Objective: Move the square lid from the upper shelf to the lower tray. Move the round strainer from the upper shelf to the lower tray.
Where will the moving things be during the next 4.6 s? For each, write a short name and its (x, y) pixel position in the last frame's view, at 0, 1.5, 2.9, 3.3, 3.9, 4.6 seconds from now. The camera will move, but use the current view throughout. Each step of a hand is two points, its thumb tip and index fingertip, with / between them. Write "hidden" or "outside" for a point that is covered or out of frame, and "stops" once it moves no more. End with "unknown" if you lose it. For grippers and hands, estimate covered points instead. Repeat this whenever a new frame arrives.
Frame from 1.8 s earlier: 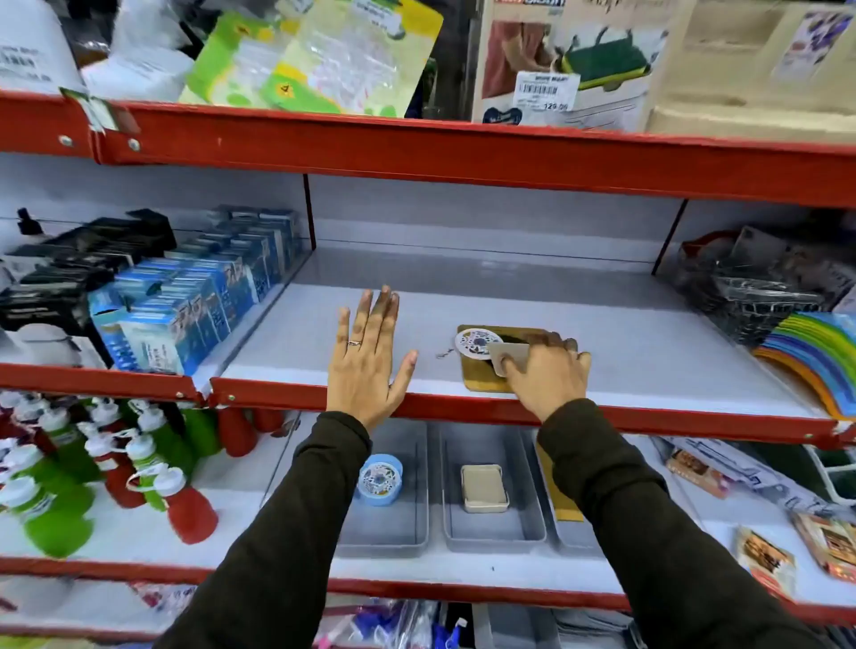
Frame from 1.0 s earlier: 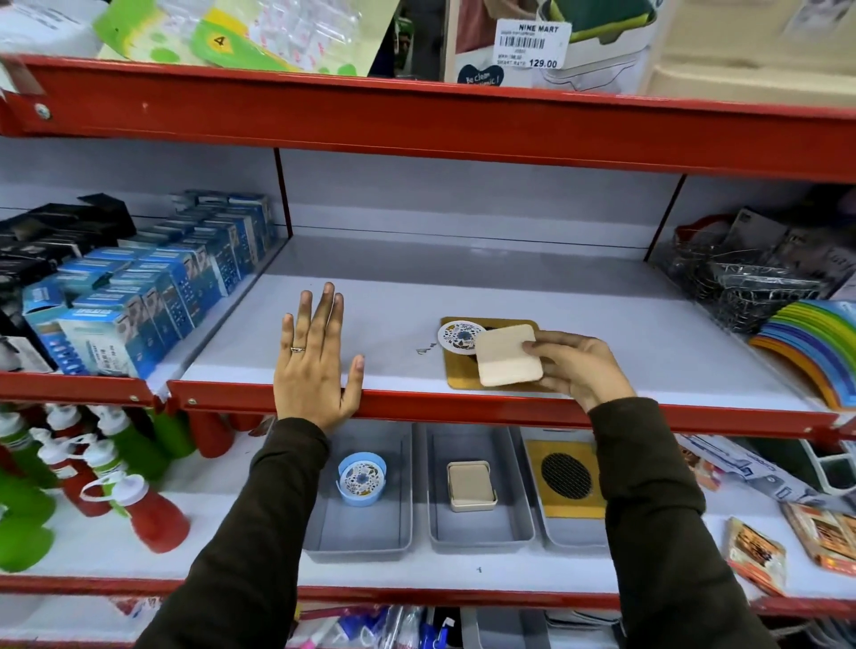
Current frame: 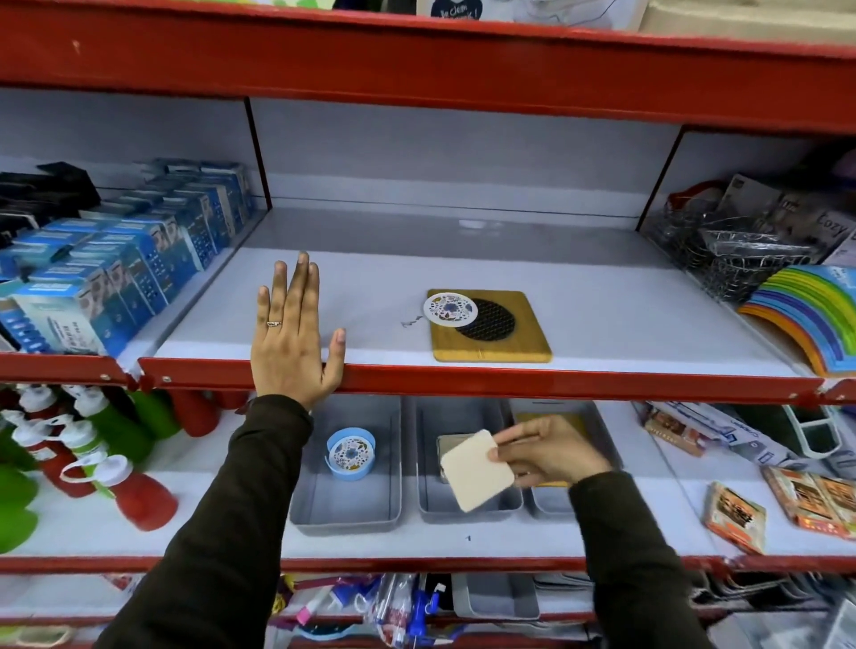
beige square lid: (476, 470) (460, 457) stops
white round strainer: (451, 309) (449, 308) (404, 443) (362, 452) (350, 451) (350, 452)
right hand: (492, 460)/(494, 450) (458, 296)/(482, 293) (447, 447)/(439, 438) (374, 465)/(378, 461) (371, 449)/(370, 444) (498, 329)/(507, 326)

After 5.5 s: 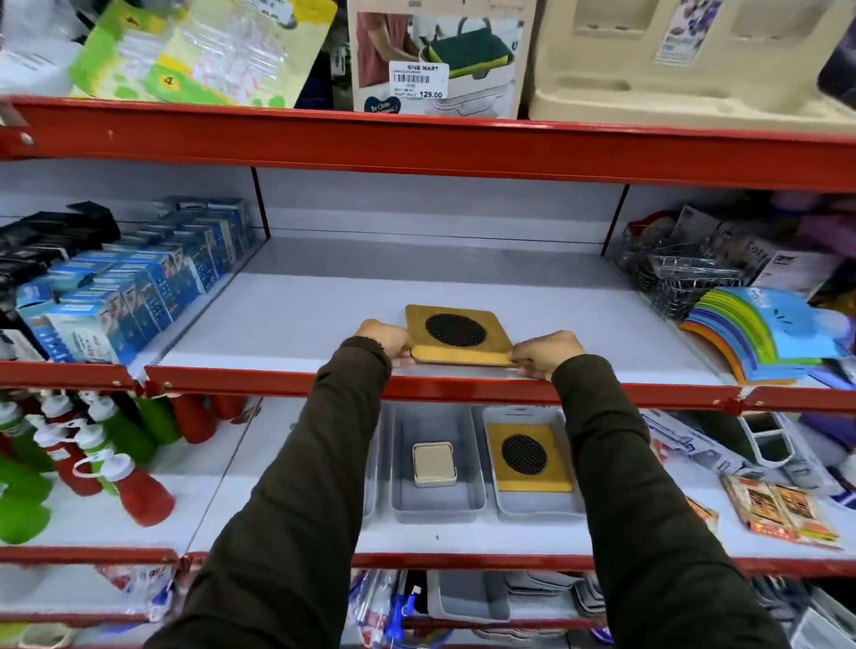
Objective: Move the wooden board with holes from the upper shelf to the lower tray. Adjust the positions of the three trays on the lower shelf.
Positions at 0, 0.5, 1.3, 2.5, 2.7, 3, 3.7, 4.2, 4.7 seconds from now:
wooden board with black mesh: (457, 333) (540, 415) (544, 467) (527, 457) stops
left hand: (411, 349)/(413, 345) (485, 467)/(496, 460) (507, 490)/(515, 484) (499, 482)/(498, 469) (459, 477)/(456, 465) (377, 464)/(376, 451) (320, 481)/(325, 466) (315, 450)/(324, 469) (332, 439)/(330, 436)
right hand: (510, 362)/(516, 361) (633, 462)/(613, 439) (601, 494)/(601, 486) (554, 487)/(551, 478) (518, 483)/(513, 472) (428, 464)/(426, 457) (348, 483)/(345, 465) (340, 451)/(341, 467) (344, 443)/(349, 443)

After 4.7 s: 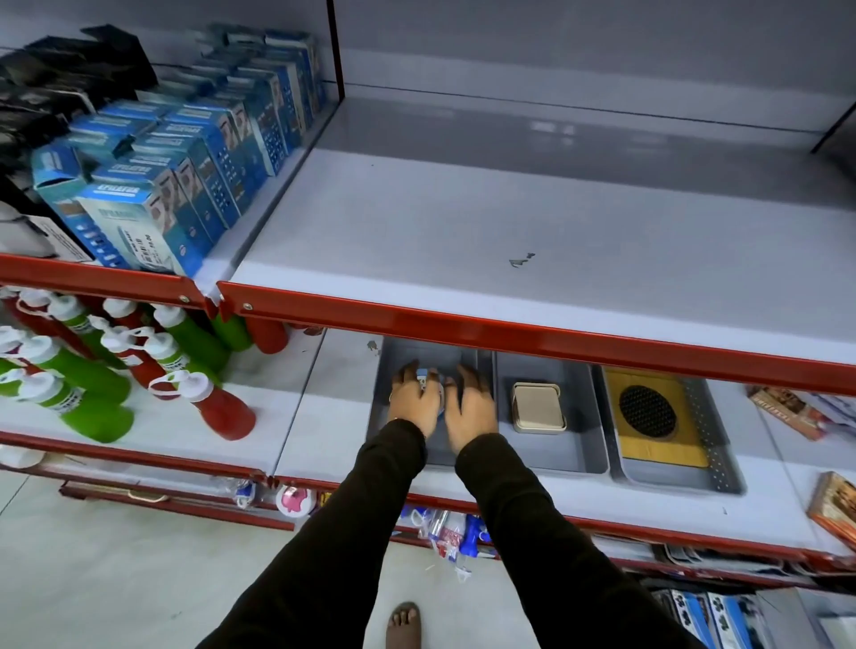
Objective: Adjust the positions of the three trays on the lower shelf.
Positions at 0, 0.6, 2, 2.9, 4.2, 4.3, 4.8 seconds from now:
beige square lid: (538, 405) (540, 399) (556, 432) stops
white round strainer: (431, 388) (438, 406) stops
gray plastic tray: (548, 413) (548, 413) (548, 413) (548, 413) (568, 439) stops
gray perforated plastic tray: (666, 430) (666, 430) (676, 425) (663, 417) (677, 455) stops
left hand: (431, 378)/(425, 370) (546, 407)/(547, 427) (625, 410)/(619, 414) (639, 429)/(633, 445) (609, 521)/(588, 480) (579, 499)/(554, 456) (481, 505)/(472, 490)
right hand: (449, 386)/(450, 383) (555, 441)/(553, 428) (729, 434)/(689, 437) (716, 438)/(676, 453) (670, 512)/(654, 484) (639, 500)/(623, 470) (542, 527)/(538, 516)

